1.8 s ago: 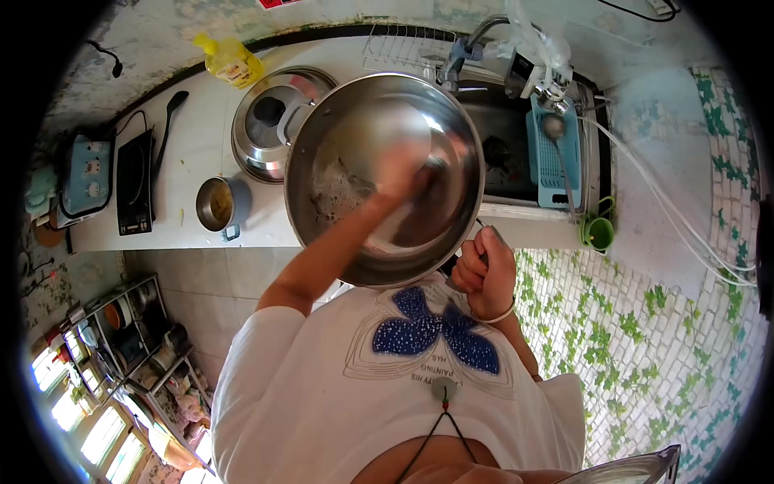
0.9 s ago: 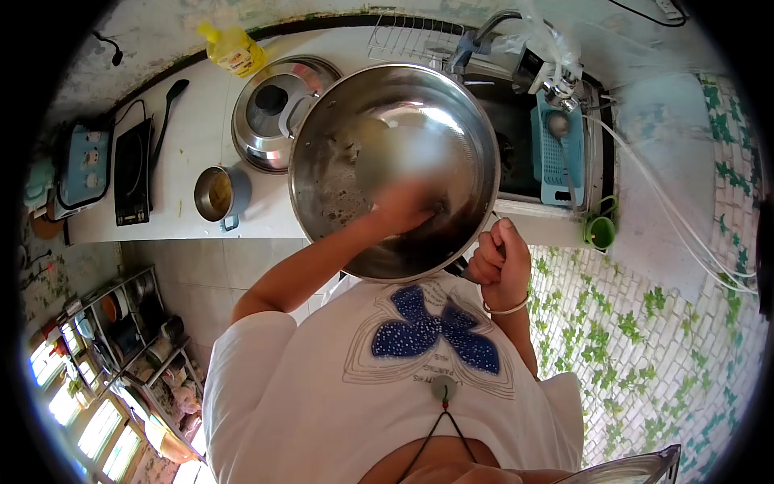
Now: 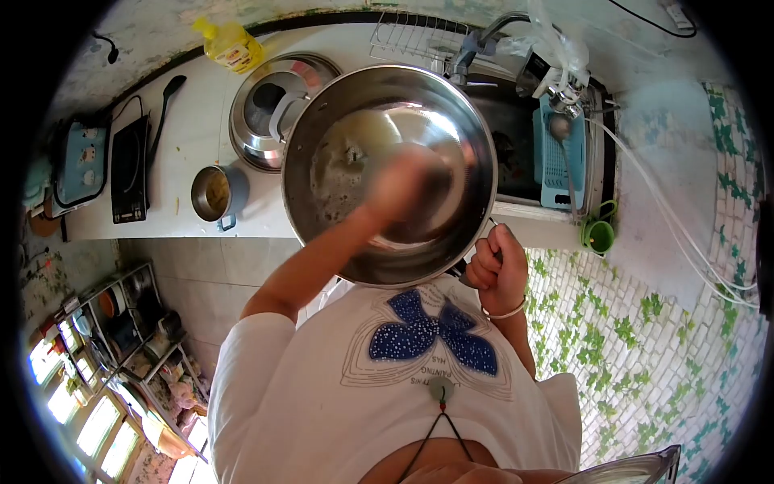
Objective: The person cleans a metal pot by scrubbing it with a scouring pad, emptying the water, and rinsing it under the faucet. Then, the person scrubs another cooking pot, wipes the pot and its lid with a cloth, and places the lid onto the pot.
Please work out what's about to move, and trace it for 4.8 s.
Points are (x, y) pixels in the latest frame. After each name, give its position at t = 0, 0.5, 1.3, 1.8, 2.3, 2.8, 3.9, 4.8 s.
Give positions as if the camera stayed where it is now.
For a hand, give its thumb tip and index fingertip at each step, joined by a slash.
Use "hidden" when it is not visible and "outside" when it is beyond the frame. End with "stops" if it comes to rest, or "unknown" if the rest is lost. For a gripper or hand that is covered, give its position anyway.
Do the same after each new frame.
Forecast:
large steel electric cooking pot: (389, 175) (391, 175) (397, 179) (403, 179) (404, 180) (400, 176) (404, 176) (406, 175)
steel wool scouring pad: (427, 184) (428, 170) (416, 197) (386, 150) (420, 33) stops
grey dishcloth: (339, 173) (339, 173) (339, 173) (339, 173) (339, 173) (403, 207) (440, 248) (443, 187)
left hand: (430, 182)/(436, 166) (431, 152)/(426, 138) (416, 211)/(436, 188) (409, 160)/(408, 130) (426, 67)/(412, 51) (388, 227)/(390, 191) (419, 266)/(425, 257) (405, 225)/(413, 201)
right hand: (504, 226)/(498, 250) (506, 226)/(501, 249) (503, 222)/(501, 240) (501, 220)/(499, 223) (504, 218)/(507, 210) (503, 211)/(496, 231) (507, 205)/(501, 223) (508, 203)/(503, 220)

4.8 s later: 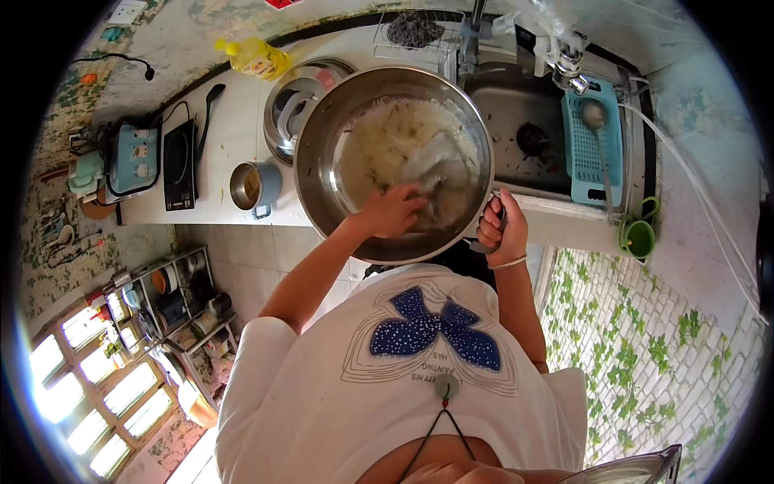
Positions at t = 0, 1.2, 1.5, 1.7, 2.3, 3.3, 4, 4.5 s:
large steel electric cooking pot: (394, 165) (393, 164) (392, 164) (395, 163) (444, 160) (525, 140) (541, 162) (596, 180)
grey dishcloth: (435, 175) (348, 123) (324, 145) (280, 96) (337, 84) (568, 21) (531, 78) (490, 150)
left hand: (409, 215)/(419, 191) (337, 123)/(353, 116) (337, 119)/(347, 121) (303, 105)/(290, 90) (307, 73)/(313, 87) outside (423, 65)/(433, 70) (479, 138)/(490, 149)
right hand: (507, 190)/(500, 209) (507, 190)/(500, 210) (507, 192)/(498, 209) (511, 196)/(503, 200) (550, 176)/(547, 186) (547, 167)/(546, 174) (615, 188)/(615, 202) (715, 173)/(708, 162)

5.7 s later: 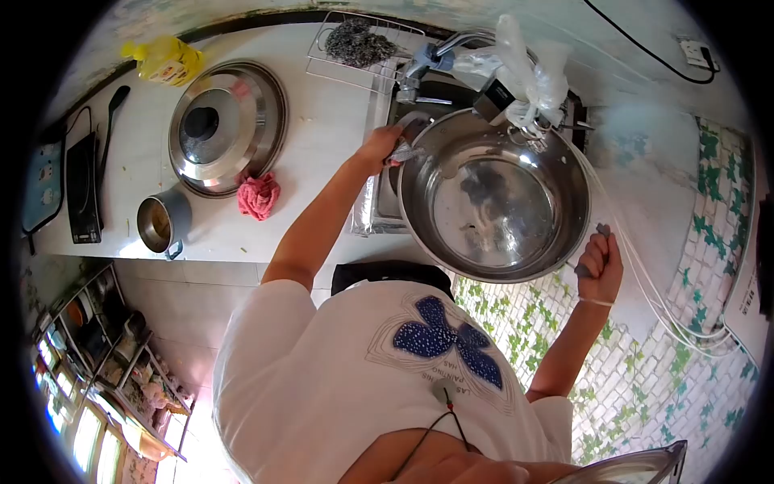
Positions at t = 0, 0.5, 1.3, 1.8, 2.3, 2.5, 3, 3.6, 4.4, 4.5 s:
large steel electric cooking pot: (493, 196) (497, 199) (499, 199) (526, 203) (521, 203) (518, 201) (518, 200) (525, 203) stops
grey dishcloth: (402, 151) (412, 126) (478, 151) (515, 207) (486, 129) (554, 160) (429, 206) (448, 175) (449, 220) (438, 196)
left hand: (402, 127)/(409, 140) (411, 114)/(423, 92) (469, 163)/(482, 143) (513, 209)/(516, 194) (497, 123)/(490, 122) (554, 166)/(549, 159) (431, 222)/(423, 218) (458, 185)/(471, 164) (449, 211)/(450, 205) (441, 190)/(441, 185)
right hand: (614, 234)/(609, 236) (586, 259)/(581, 264) (565, 259)/(562, 255) stops

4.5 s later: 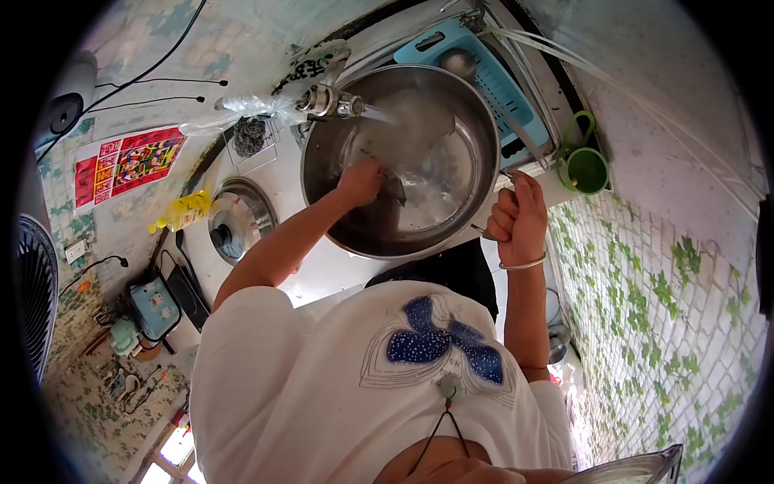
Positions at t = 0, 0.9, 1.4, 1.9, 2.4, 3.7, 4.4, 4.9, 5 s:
large steel electric cooking pot: (400, 162) (401, 159) (397, 159) (400, 161) (396, 161) (396, 175) (372, 169) (333, 152) (336, 156)
grey dishcloth: (386, 191) (410, 118) (486, 209) (362, 118) (382, 195) (389, 167) (332, 165) (349, 158) (367, 165)
left hand: (384, 185)/(384, 179) (424, 126)/(423, 117) (478, 198)/(487, 184) (364, 121)/(375, 102) (364, 190)/(388, 170) (389, 170)/(390, 158) (315, 168)/(316, 164) (343, 168)/(352, 162) (362, 172)/(372, 165)
right hand: (524, 179)/(515, 176) (523, 179)/(515, 176) (525, 174)/(517, 170) (523, 176)/(516, 173) (523, 175)/(513, 169) (522, 183)/(514, 180) (483, 142)/(460, 137) (231, 61)/(203, 87) (198, 79)/(188, 101)

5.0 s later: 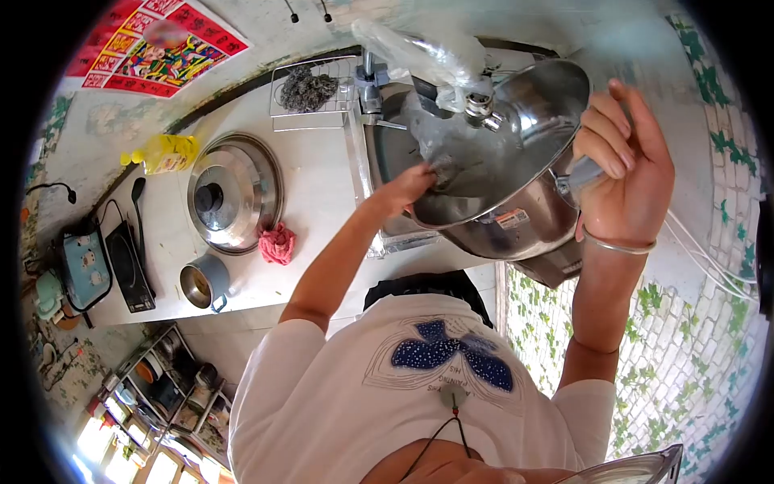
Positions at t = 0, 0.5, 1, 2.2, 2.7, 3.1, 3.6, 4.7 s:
large steel electric cooking pot: (502, 163) (519, 181) (507, 189) (524, 191) (540, 198) (529, 190) (523, 190) (512, 192)
grey dishcloth: (441, 173) (477, 193) (434, 181) (515, 146) (426, 146) (512, 192) (465, 228) (409, 198)
left hand: (438, 178)/(443, 175) (475, 201)/(483, 200) (427, 188)/(429, 185) (524, 153)/(524, 154) (414, 181)/(424, 169) (508, 196)/(519, 184) (457, 220)/(452, 218) (407, 222)/(403, 217)
right hand: (640, 103)/(631, 104) (579, 70)/(574, 73) (631, 193)/(626, 186) (563, 254)/(570, 250) stops

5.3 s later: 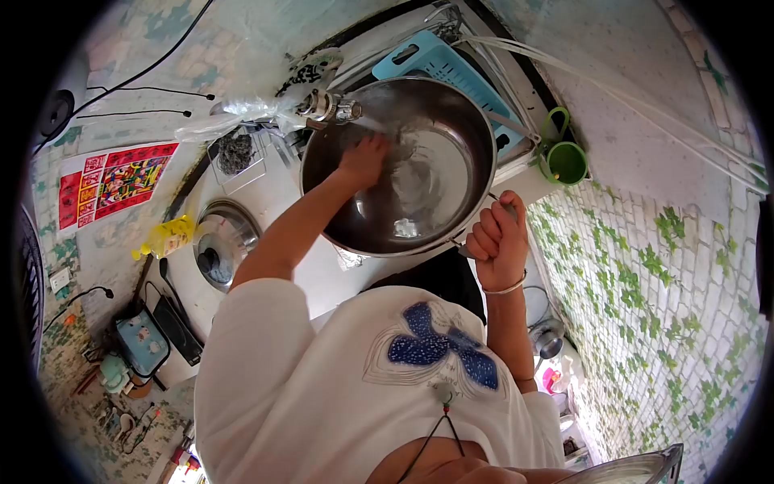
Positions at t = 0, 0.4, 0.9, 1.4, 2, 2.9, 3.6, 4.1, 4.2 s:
large steel electric cooking pot: (398, 167) (392, 170) (384, 156) (457, 130) (458, 164) (511, 233) (532, 202) (513, 204) (507, 204)
grey dishcloth: (389, 155) (321, 177) (362, 185) (380, 186) (405, 189) (359, 149) (447, 162) (434, 145) (434, 141)
left hand: (381, 169)/(389, 147) (322, 183)/(318, 173) (357, 192)/(360, 196) (401, 172)/(416, 172) (390, 189)/(410, 186) (349, 152)/(357, 152) (458, 188)/(460, 174) (438, 158)/(437, 148) (436, 156)/(438, 145)
right hand: (497, 206)/(503, 200) (495, 201)/(498, 197) (406, 126)/(396, 123) (234, 192)/(247, 153) (549, 265)/(572, 241) (652, 259)/(646, 283) (662, 236)/(661, 254) (655, 218)/(629, 221) (647, 219)/(617, 226)

